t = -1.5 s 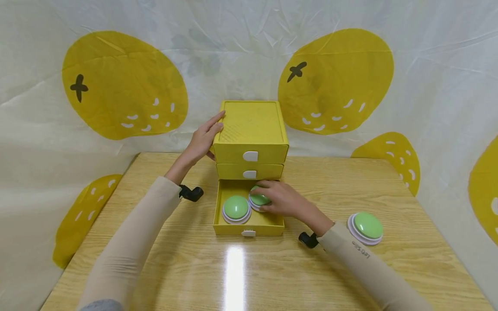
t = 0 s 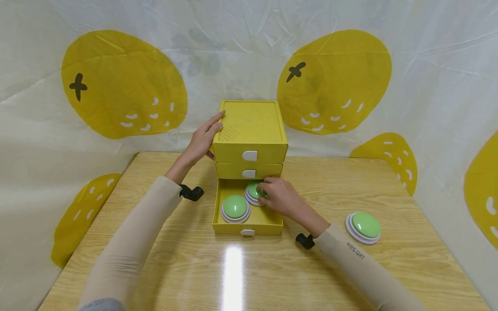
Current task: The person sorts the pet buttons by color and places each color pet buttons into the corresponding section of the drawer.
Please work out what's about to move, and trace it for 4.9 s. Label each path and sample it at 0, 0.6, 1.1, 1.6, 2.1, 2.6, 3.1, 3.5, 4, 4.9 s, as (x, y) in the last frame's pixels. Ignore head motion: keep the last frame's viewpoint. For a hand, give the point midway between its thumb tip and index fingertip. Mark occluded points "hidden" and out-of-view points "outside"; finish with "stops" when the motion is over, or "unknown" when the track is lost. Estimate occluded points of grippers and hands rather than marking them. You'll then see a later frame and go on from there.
green pet button: (363, 227) (363, 227) (363, 227) (363, 227) (363, 227) (364, 227) (362, 226) (353, 223) (335, 211) (292, 199)
right hand: (263, 196) (263, 195) (284, 189) (331, 191) (356, 211) (365, 227) (364, 226) (354, 222) (334, 211) (294, 203)

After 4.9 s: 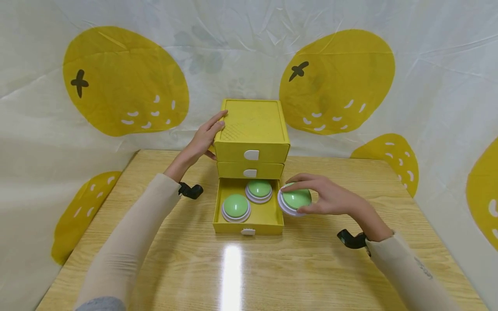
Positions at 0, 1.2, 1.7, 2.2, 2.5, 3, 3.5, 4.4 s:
green pet button: (295, 199) (265, 207) stops
right hand: (295, 203) (264, 212) (263, 215) (263, 216) (266, 217) (267, 218) (266, 217) (258, 232)

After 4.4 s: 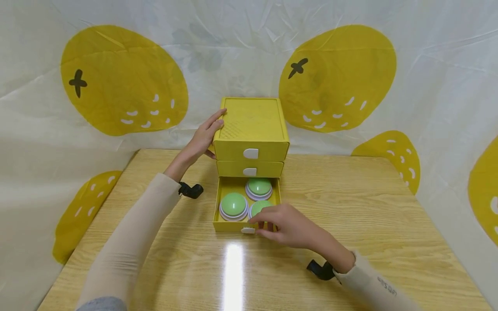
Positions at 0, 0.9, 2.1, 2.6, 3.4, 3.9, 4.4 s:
yellow drawer with white tab: (248, 213) (248, 214) (248, 213) (248, 208) (248, 197) (248, 193) (248, 187)
right hand: (258, 231) (257, 236) (257, 232) (257, 224) (256, 207) (255, 199) (254, 192)

